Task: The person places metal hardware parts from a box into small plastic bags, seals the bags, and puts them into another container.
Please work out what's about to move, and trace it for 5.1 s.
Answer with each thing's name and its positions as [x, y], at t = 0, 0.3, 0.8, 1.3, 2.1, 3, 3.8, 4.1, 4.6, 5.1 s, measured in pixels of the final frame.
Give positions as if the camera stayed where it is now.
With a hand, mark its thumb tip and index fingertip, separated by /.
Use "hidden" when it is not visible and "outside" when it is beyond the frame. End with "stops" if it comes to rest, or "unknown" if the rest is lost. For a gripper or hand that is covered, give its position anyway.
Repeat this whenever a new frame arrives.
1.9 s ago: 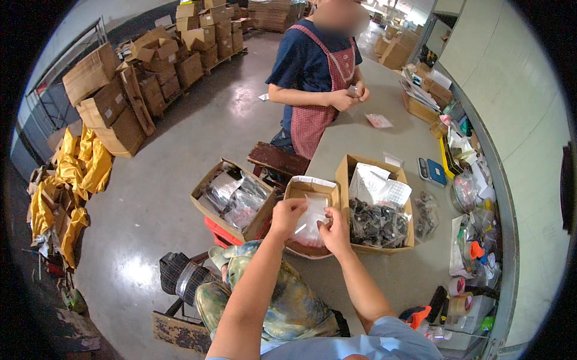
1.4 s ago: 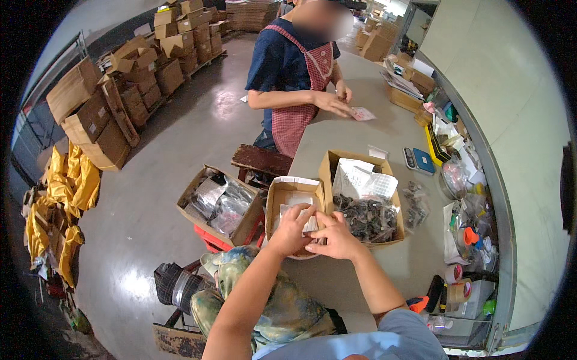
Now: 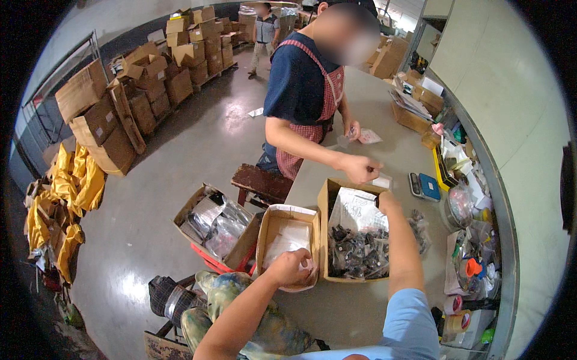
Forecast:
small clear zip bag: [307, 265] [309, 265] [304, 284] [297, 283] [297, 287] [305, 269] stops
dark metal hardware parts: [395, 205] [397, 198] [303, 280] [310, 265] [305, 275] stops
left hand: [307, 269]/[307, 257] [311, 271]/[310, 256] [315, 293]/[323, 272] [309, 286]/[319, 264] [311, 290]/[326, 264] [310, 257]/[314, 257] [309, 258]/[310, 259] [305, 255]/[304, 255] [307, 258]/[308, 259] [306, 258]/[307, 259]
right hand: [384, 201]/[383, 200] [393, 203]/[400, 202] [311, 277]/[309, 271] [311, 267]/[310, 255] [308, 265]/[309, 262] [316, 266]/[318, 262] [318, 260]/[321, 259] [316, 266]/[322, 260] [313, 264]/[317, 257] [320, 267]/[324, 264]

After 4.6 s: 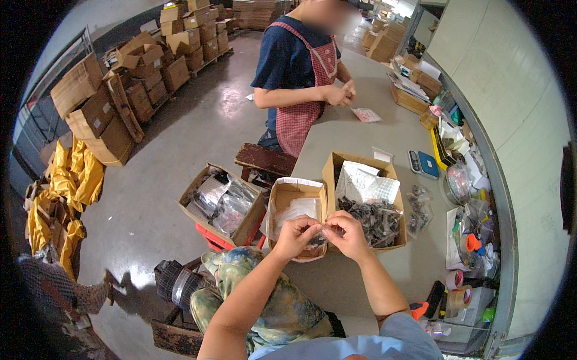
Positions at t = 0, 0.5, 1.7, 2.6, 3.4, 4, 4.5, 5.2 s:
small clear zip bag: hidden hidden [306, 207] [308, 210] [313, 219] [318, 230] stops
left hand: [319, 226]/[320, 228] [318, 226]/[319, 228] [305, 210]/[297, 199] [308, 217]/[295, 201] [315, 216]/[313, 213] [322, 235]/[322, 209] [326, 235]/[321, 216] [326, 237]/[320, 220]
right hand: [325, 232]/[328, 225] [332, 235]/[335, 232] [359, 224]/[363, 223] [315, 217]/[319, 201] [327, 224]/[329, 211] [318, 252]/[321, 238] [391, 213]/[392, 213] [384, 174]/[386, 174]

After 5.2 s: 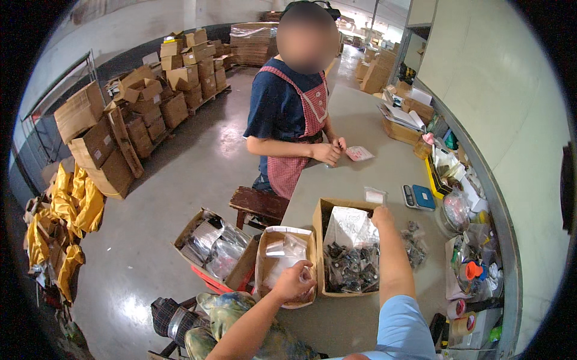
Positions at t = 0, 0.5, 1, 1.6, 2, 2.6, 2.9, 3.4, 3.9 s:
small clear zip bag: [306, 274] [309, 271] [308, 270] [300, 286] [301, 286] [301, 285] [295, 284] [294, 293] [306, 277]
dark metal hardware parts: hidden [371, 215] [376, 215] [308, 276] [303, 265] [301, 280] [299, 272] [294, 295] [307, 280]
left hand: [315, 282]/[309, 266] [319, 280]/[313, 263] [318, 279]/[312, 262] [314, 291]/[318, 274] [312, 291]/[319, 274] [313, 292]/[319, 272] [307, 284]/[313, 265] [307, 282]/[319, 259] [305, 267]/[309, 266]
right hand: [376, 213]/[378, 213] [372, 221]/[373, 220] [378, 211]/[379, 211] [315, 274]/[311, 269] [309, 265]/[311, 263] [308, 260]/[306, 257] [301, 273]/[299, 259] [304, 288]/[300, 281] [313, 274]/[320, 272]

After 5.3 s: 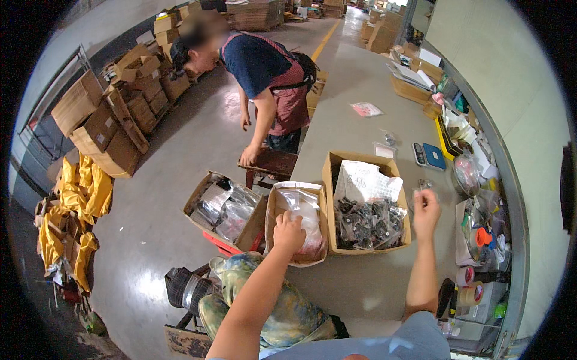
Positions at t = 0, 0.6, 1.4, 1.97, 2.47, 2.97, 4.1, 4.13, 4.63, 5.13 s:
small clear zip bag: hidden [295, 219] [312, 233] [313, 237] [319, 239] [319, 237] [326, 244] [326, 245] [317, 248] [310, 259]
dark metal hardware parts: hidden hidden hidden hidden [379, 227] hidden [359, 223] [349, 230] [336, 218] [322, 245]
left hand: [302, 231]/[300, 220] [277, 210]/[274, 213] [313, 228]/[311, 221] [319, 242]/[318, 224] [323, 243]/[321, 227] [323, 246]/[323, 231] [331, 258]/[336, 239] [332, 258]/[336, 241] [325, 253]/[334, 233] [322, 260]/[335, 231]
right hand: [417, 193]/[419, 198] [321, 221]/[325, 219] [320, 236]/[321, 229] [315, 254]/[317, 241] [379, 232]/[378, 219] [388, 169]/[386, 165] [362, 224]/[361, 219] [356, 228]/[354, 223] [327, 225]/[327, 212] [324, 247]/[322, 239]

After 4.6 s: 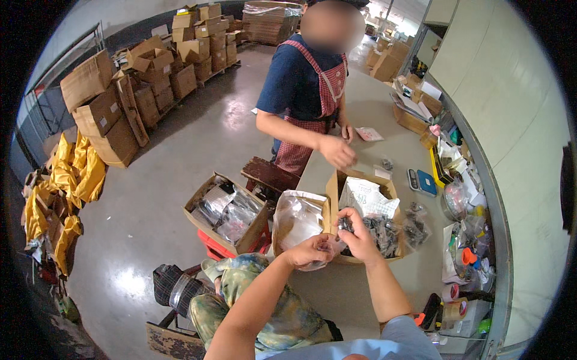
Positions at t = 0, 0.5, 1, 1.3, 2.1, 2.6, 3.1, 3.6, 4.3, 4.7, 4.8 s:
small clear zip bag: [321, 254] [317, 262] [314, 265] [326, 243] [324, 250] [325, 245] hidden hidden hidden hidden hidden
dark metal hardware parts: [344, 225] [330, 249] [314, 266] [326, 246] [324, 253] [324, 248] hidden hidden hidden hidden hidden
small clear zip bag: hidden hidden hidden hidden hidden hidden hidden [290, 210] [317, 237] stops
left hand: [329, 258]/[338, 241] [328, 263]/[339, 238] [321, 257]/[337, 229] [329, 243]/[334, 231] [327, 238]/[326, 240] [322, 236]/[323, 238] [303, 223]/[303, 215] [294, 219]/[292, 215] [319, 233]/[314, 230] [318, 241]/[318, 234] [318, 242]/[319, 234]
right hand: [336, 231]/[337, 219] [331, 251]/[330, 243] [323, 259]/[324, 250] [331, 247]/[335, 243] [333, 245]/[337, 244] [336, 245]/[339, 245] [390, 228]/[389, 230] [384, 227]/[384, 229] [331, 241]/[334, 239] [323, 245]/[325, 237] [324, 244]/[327, 236]

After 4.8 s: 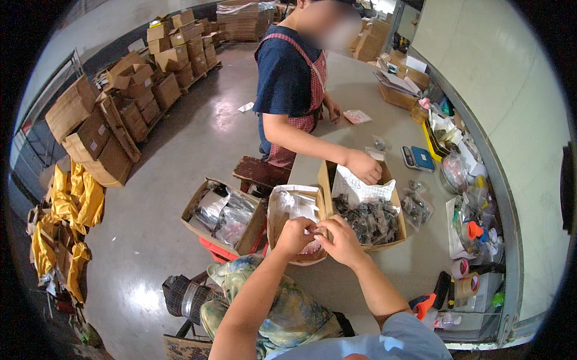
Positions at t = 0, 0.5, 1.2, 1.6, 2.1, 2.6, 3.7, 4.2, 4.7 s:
small clear zip bag: [312, 234] [321, 237] [318, 234] [318, 231] [319, 232] [320, 239] [316, 245] [320, 245] [321, 240]
dark metal hardware parts: hidden hidden [395, 189] [382, 190] [362, 190] [338, 230] [316, 247] [314, 250] [318, 243]
left hand: [315, 234]/[314, 226] [322, 247]/[324, 221] [324, 243]/[322, 225] [323, 240]/[322, 222] [329, 241]/[326, 227] [330, 251]/[335, 231] [324, 233]/[327, 222] [323, 231]/[323, 233] [320, 230]/[320, 231]
right hand: [319, 236]/[321, 228] [325, 254]/[321, 243] [394, 185]/[398, 186] [382, 172]/[383, 174] [369, 184]/[370, 185] [333, 212]/[333, 212] [322, 239]/[321, 233] [325, 239]/[330, 234] [326, 233]/[328, 232]

